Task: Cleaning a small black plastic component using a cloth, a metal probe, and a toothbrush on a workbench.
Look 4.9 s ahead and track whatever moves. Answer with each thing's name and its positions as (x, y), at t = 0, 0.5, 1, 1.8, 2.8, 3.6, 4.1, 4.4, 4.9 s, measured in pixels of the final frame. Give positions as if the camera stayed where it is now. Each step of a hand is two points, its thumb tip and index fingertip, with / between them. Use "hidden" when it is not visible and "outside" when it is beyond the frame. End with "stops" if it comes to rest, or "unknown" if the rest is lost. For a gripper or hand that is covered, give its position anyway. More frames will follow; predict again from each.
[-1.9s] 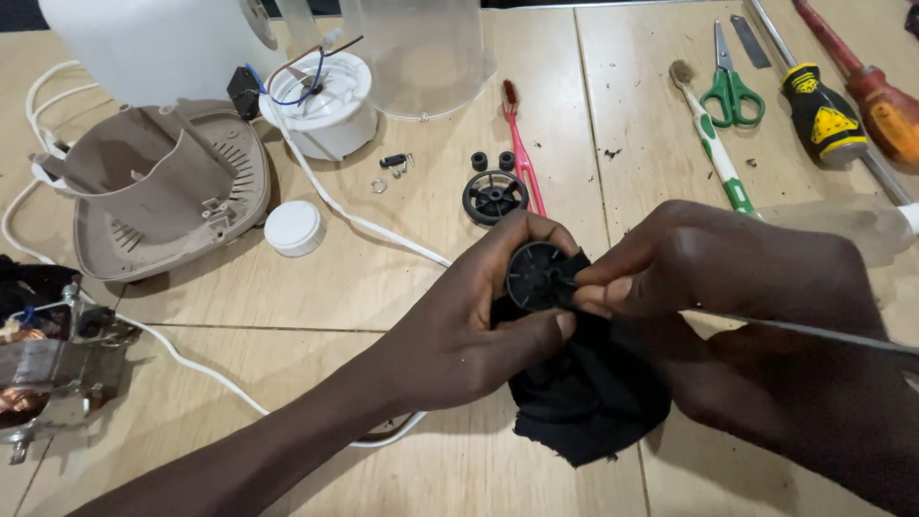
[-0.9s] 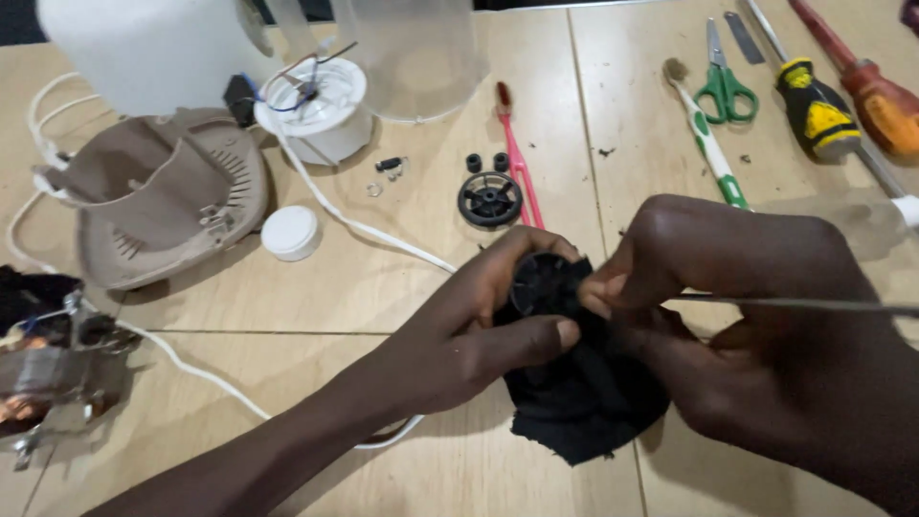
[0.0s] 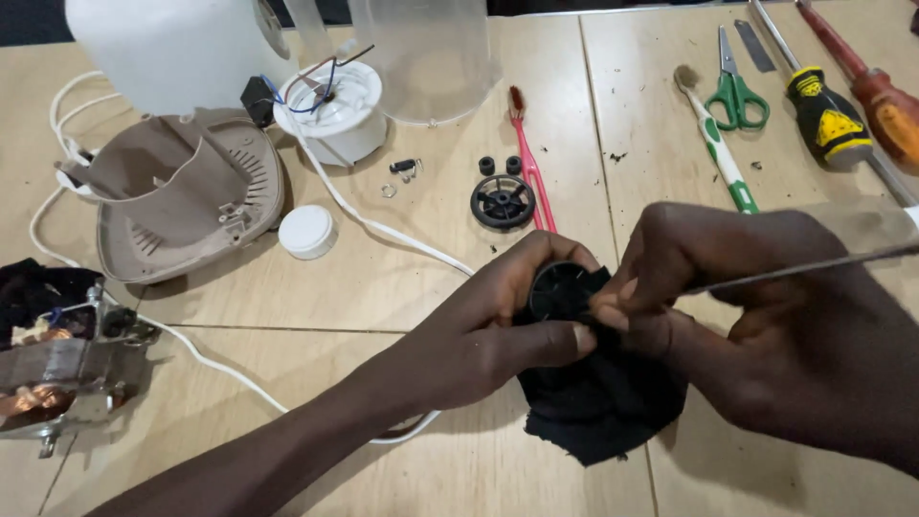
small black ribbed plastic coupler: (560, 292) (549, 259) (546, 279) (536, 294) (537, 287) (543, 289) (539, 288) (546, 293) (543, 297)
black cloth: (600, 388) (609, 366) (609, 366) (609, 366) (602, 368) (594, 374) (592, 376) (599, 385) (607, 376)
thin metal probe: (768, 276) (783, 232) (799, 189) (729, 206) (733, 251) (693, 270) (684, 288) (687, 288) (708, 239)
left hand: (589, 334)/(598, 281) (579, 305)/(589, 245) (604, 322)/(562, 256) (597, 374)/(517, 269) (578, 337)/(543, 273) (575, 325)/(564, 268) (581, 329)/(557, 270) (578, 331)/(568, 273) (566, 362)/(564, 283)

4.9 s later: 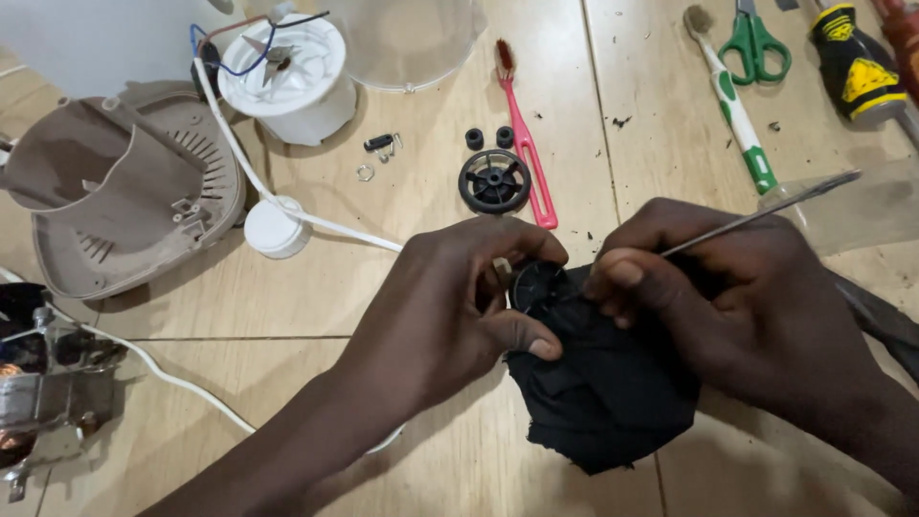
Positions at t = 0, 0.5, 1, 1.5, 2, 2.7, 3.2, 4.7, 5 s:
small black ribbed plastic coupler: (534, 289) (532, 273) (525, 266) (530, 269) (533, 277) (543, 284) stops
black cloth: (603, 382) (606, 373) (606, 373) (607, 377) (599, 381) (585, 395) (580, 401) (577, 409) (594, 400)
thin metal probe: (718, 231) (768, 222) (738, 236) (713, 229) (718, 241) (704, 329) (710, 387) (702, 392) (720, 257)
left hand: (560, 357)/(556, 273) (564, 341)/(544, 245) (557, 325)/(538, 236) (552, 342)/(551, 247) (565, 334)/(564, 251) (570, 333)/(567, 260) (578, 335)/(579, 281) (570, 338)/(583, 294) (574, 337)/(595, 298)
right hand: (616, 257)/(619, 307) (682, 211)/(658, 256) (645, 234)/(636, 267) (625, 251)/(611, 297) (626, 274)/(608, 267) (597, 317)/(573, 291) (592, 352)/(571, 318) (593, 330)/(581, 321) (594, 294)/(580, 303)

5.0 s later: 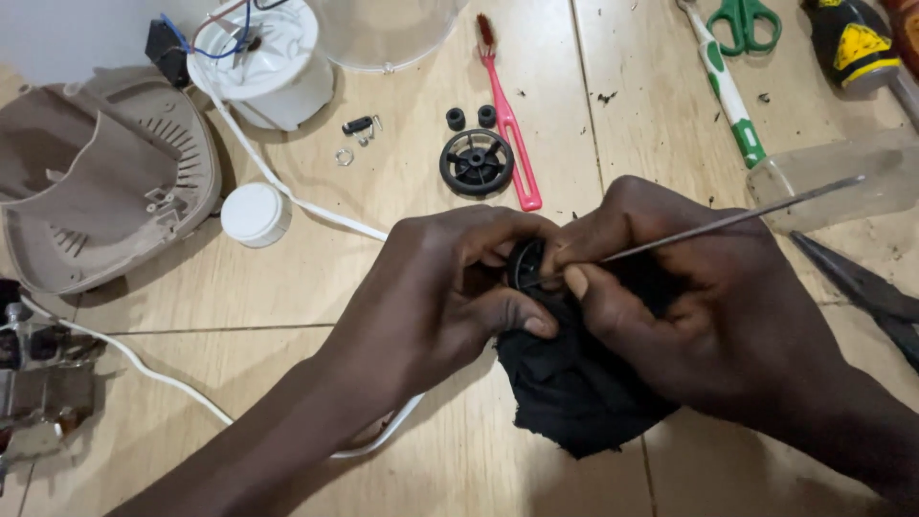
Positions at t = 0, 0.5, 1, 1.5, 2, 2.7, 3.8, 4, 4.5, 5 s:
black cloth: (577, 379) (593, 364) (596, 359) (596, 359) (596, 359) (596, 359) (585, 366) (579, 372) (568, 392) (567, 397)
thin metal probe: (704, 230) (665, 212) (732, 205) (731, 205) (732, 206) (721, 215) (696, 280) (700, 284) (681, 403) (696, 315)
left hand: (557, 316)/(577, 275) (556, 322)/(566, 251) (572, 340)/(532, 244) (563, 330)/(532, 235) (567, 310)/(541, 231) (562, 328)/(518, 242) (564, 317)/(535, 245) (562, 323)/(537, 245) (546, 294)/(545, 237) (553, 325)/(541, 256)
right hand: (577, 272)/(564, 282) (611, 236)/(593, 231) (626, 267)/(614, 270) (636, 236)/(629, 238) (656, 223)/(653, 229) (628, 245)/(621, 247) (615, 287)/(602, 272) (581, 295)/(576, 281) (582, 306)/(554, 299) (585, 310)/(568, 299)

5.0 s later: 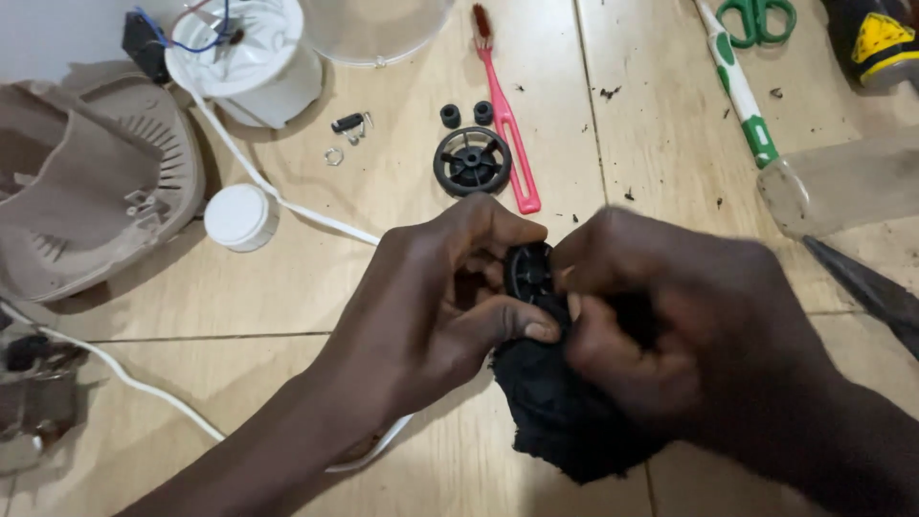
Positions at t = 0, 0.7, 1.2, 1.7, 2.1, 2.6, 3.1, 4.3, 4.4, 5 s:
small black ribbed plastic coupler: (530, 273) (537, 248) (527, 236) (465, 194) (493, 261) (573, 402) outside outside outside outside
black cloth: (567, 402) (594, 389) (594, 389) (594, 389) (783, 238) outside outside outside stops
thin metal probe: (704, 319) (735, 159) (720, 118) (677, 221) stops
pink toothbrush: (504, 111) (504, 111) (504, 111) (504, 111) (504, 111) (504, 111) (504, 111) (527, 117) (546, 108) (692, 355)
left hand: (553, 329)/(541, 256) (549, 303)/(540, 218) (528, 268)/(550, 191) (467, 234)/(486, 135) (519, 315)/(509, 210) outside/(710, 428) outside outside/(442, 489) outside/(436, 496) outside/(432, 473)
right hand: (587, 313)/(569, 302) (655, 204)/(644, 220) (672, 215)/(673, 130) (599, 374)/(592, 195) (760, 251)/(738, 112) (720, 467)/(772, 462) (743, 466)/(733, 468) (517, 99)/(560, 80) (536, 81)/(566, 86) (687, 379)/(690, 362)

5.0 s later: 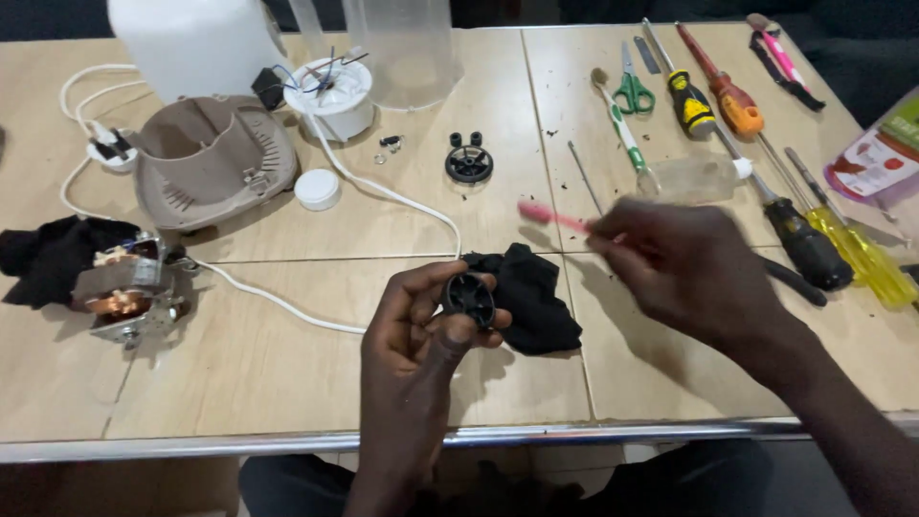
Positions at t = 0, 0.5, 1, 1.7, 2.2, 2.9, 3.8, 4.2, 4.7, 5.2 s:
small black ribbed plastic coupler: (468, 300) (490, 296) (504, 301) (494, 303) (491, 284) (486, 264) (475, 311) (485, 271) (539, 216) (532, 203)
pink toothbrush: (589, 230) (538, 324) (571, 309) (548, 328) (547, 310) (543, 316) (520, 342) (521, 304) (569, 247) (544, 261)
left hand: (466, 314)/(461, 269) (501, 327)/(491, 257) (508, 332)/(501, 258) (515, 327)/(482, 265) (513, 310)/(482, 244) (498, 287)/(487, 230) (439, 266)/(505, 286) (440, 224)/(518, 255) (498, 161)/(568, 217) (496, 163)/(560, 214)
right hand: (590, 250)/(591, 243) (575, 386)/(554, 337) (599, 355)/(583, 315) (554, 361)/(549, 321) (557, 341)/(548, 310) (566, 352)/(547, 319) (545, 376)/(517, 344) (539, 337)/(521, 330) (580, 273)/(564, 257) (552, 287)/(536, 278)

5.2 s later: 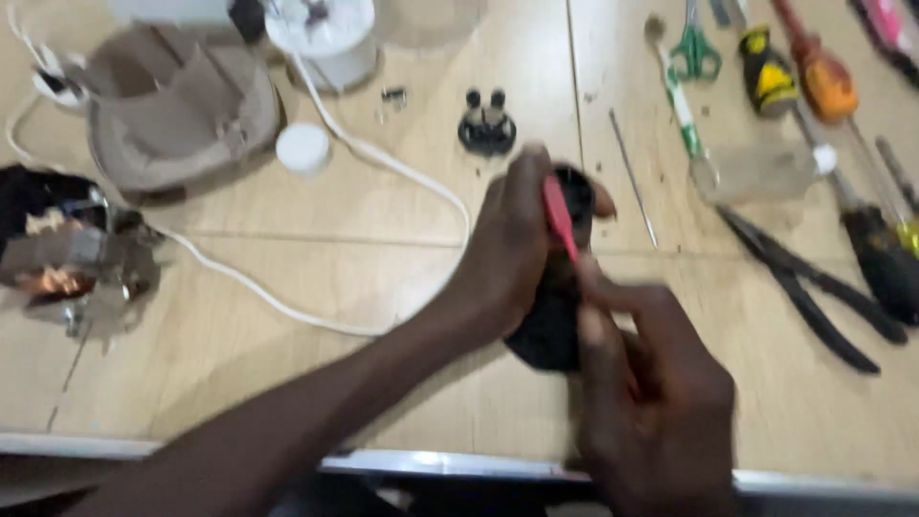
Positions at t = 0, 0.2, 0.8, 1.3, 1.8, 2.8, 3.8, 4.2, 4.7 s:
small black ribbed plastic coupler: (573, 197) (571, 213) (589, 225) (589, 215) (581, 202) (573, 211) (569, 205) (581, 213) (592, 211)
pink toothbrush: (583, 276) (605, 252) (619, 239) (637, 269) (605, 296) (611, 304) (786, 306) (598, 317) (635, 313)
left hand: (532, 142)/(607, 213) (551, 154)/(607, 222) (564, 153)/(619, 226) (561, 147)/(599, 235) (549, 145)/(616, 224) (580, 215)/(601, 220) (546, 143)/(607, 222) (554, 144)/(616, 235) (567, 157)/(618, 224)
right hand: (591, 314)/(569, 296) (613, 283)/(593, 275) (625, 270)/(604, 246) (650, 299)/(636, 266) (616, 346)/(599, 303) (635, 338)/(614, 324) (835, 388)/(800, 310) (622, 361)/(596, 354) (663, 347)/(630, 342)

